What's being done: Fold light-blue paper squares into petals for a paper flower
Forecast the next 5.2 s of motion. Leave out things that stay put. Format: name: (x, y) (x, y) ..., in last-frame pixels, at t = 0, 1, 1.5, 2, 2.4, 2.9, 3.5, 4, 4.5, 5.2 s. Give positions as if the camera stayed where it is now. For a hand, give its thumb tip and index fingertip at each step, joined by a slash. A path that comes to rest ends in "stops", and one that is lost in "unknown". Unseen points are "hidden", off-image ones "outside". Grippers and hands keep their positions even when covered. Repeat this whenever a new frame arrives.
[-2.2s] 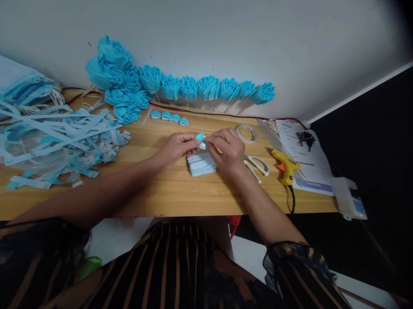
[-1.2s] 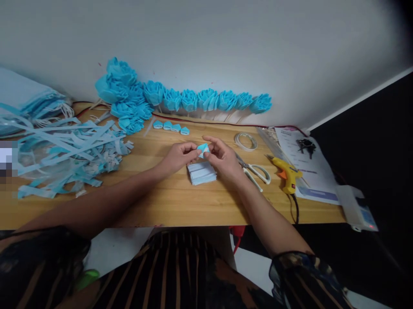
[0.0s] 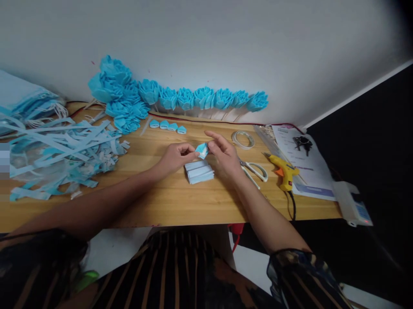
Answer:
folded light-blue paper petal: (202, 150) (199, 149) (196, 154) (195, 151) (197, 152) (198, 150) (201, 150) (198, 143) (196, 147) (196, 147)
left hand: (200, 154)/(194, 158) (199, 153)/(191, 156) (199, 149)/(195, 150) (195, 143)/(192, 149) (199, 155)/(194, 156) (199, 150)/(194, 155) (200, 157)/(191, 159) (199, 150)/(193, 154) (198, 152)/(195, 157) (197, 153)/(195, 157)
right hand: (206, 144)/(203, 134) (204, 146)/(201, 136) (196, 158)/(193, 139) (199, 155)/(195, 138) (199, 153)/(196, 139) (201, 152)/(197, 138) (201, 150)/(198, 137) (203, 149)/(202, 153) (200, 151)/(198, 153) (201, 152)/(197, 155)

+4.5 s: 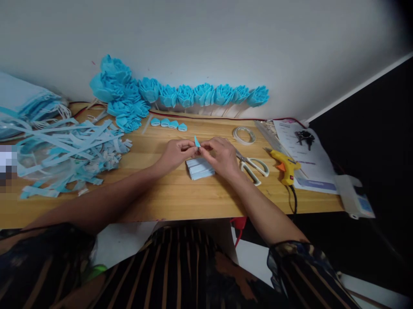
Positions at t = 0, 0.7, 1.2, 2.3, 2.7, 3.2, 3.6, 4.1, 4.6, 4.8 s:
right hand: (201, 148)/(199, 150) (202, 149)/(198, 152) (202, 145)/(201, 134) (200, 145)/(201, 135) (204, 143)/(202, 134) (203, 146)/(200, 148) (201, 148)/(199, 150) (202, 148)/(199, 151) (204, 148)/(199, 148) (205, 143)/(204, 136)

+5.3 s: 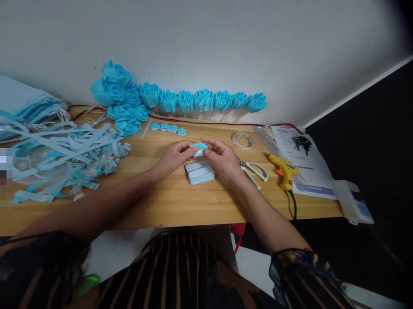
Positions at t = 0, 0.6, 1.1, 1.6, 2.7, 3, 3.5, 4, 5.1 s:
folded light-blue paper petal: (199, 149) (198, 144) (200, 144) (199, 145) (201, 148) (199, 145) (211, 136) (206, 138) (200, 147)
small white tape backing strip: hidden hidden hidden hidden hidden (193, 149) (151, 107) (97, 132) hidden
left hand: (200, 149)/(193, 155) (195, 146)/(190, 149) (195, 150)/(197, 151) (194, 152)/(196, 154) (194, 153)/(196, 155) (192, 150)/(193, 152) (142, 109)/(144, 112) (100, 135)/(93, 137) (196, 151)/(190, 152)
right hand: (201, 150)/(199, 140) (202, 149)/(200, 139) (203, 150)/(200, 136) (203, 152)/(197, 139) (202, 153)/(195, 141) (203, 150)/(200, 136) (213, 140)/(210, 134) (211, 143)/(209, 137) (203, 150)/(202, 135)

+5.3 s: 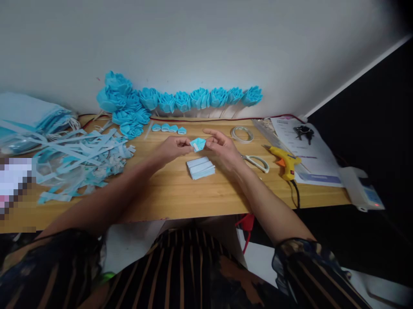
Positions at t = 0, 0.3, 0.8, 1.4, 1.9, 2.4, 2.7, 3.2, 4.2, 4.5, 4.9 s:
folded light-blue paper petal: (198, 144) (194, 139) (197, 143) (196, 142) (198, 141) (199, 142) (200, 144) (200, 144) (199, 140) (201, 137) (203, 135)
small white tape backing strip: hidden hidden hidden hidden hidden hidden hidden hidden (193, 143) (191, 140) (141, 107)
left hand: (196, 150)/(190, 150) (194, 144)/(189, 148) (194, 146)/(191, 148) (192, 143)/(189, 146) (195, 148)/(196, 151) (196, 148)/(197, 149) (194, 150)/(196, 152) (194, 149)/(194, 153) (188, 145)/(189, 149) (184, 142)/(186, 146) (132, 112)/(134, 117)
right hand: (206, 143)/(203, 132) (201, 145)/(200, 144) (199, 148)/(202, 152) (200, 148)/(203, 152) (200, 148)/(202, 152) (200, 149)/(202, 154) (200, 150)/(201, 155) (201, 150)/(201, 155) (203, 145)/(205, 149) (205, 143)/(207, 147) (208, 141)/(209, 144)

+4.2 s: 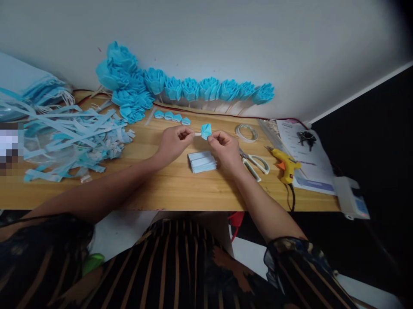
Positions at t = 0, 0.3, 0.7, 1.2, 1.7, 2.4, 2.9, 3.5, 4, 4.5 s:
folded light-blue paper petal: (206, 131) (208, 129) (211, 126) (211, 127) (212, 125) (199, 128) (199, 130) stops
small white tape backing strip: (197, 134) (196, 131) (146, 86) (104, 120) hidden hidden hidden hidden hidden hidden
left hand: (192, 135)/(193, 140) (189, 133)/(190, 136) (136, 90)/(138, 97) (104, 121)/(99, 125) (158, 133)/(161, 135) (186, 135)/(191, 130) (187, 135)/(193, 133) (187, 137)/(193, 137) (186, 138)/(192, 135) (193, 142)/(195, 145)
right hand: (208, 138)/(210, 142) (211, 136)/(212, 140) (214, 134)/(215, 137) (213, 134)/(215, 137) (213, 131)/(216, 135) (204, 133)/(206, 136) (206, 136)/(209, 139) (217, 125)/(212, 125) (217, 135)/(209, 134) (204, 149)/(205, 151)

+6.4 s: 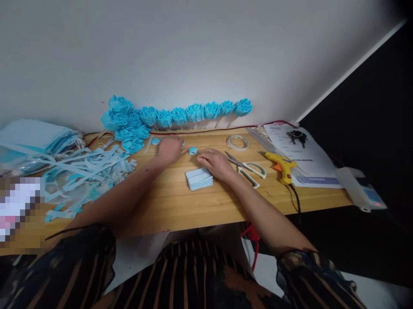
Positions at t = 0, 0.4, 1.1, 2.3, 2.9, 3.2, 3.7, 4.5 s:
folded light-blue paper petal: (180, 143) (180, 143) (198, 148) (197, 151) (198, 147) (199, 147) stops
left hand: (186, 148)/(181, 145) (178, 139)/(178, 140) (195, 144)/(193, 149) (196, 151)/(192, 155) (197, 157)/(199, 157) (196, 155)/(197, 155) (194, 156)/(197, 157) (192, 157)/(196, 157)
right hand: (198, 159)/(197, 163) (200, 155)/(198, 158) (205, 147)/(201, 147) (201, 155)/(205, 158) (202, 153)/(203, 157) (201, 154)/(201, 157) (200, 156)/(198, 159) (200, 156)/(198, 160)

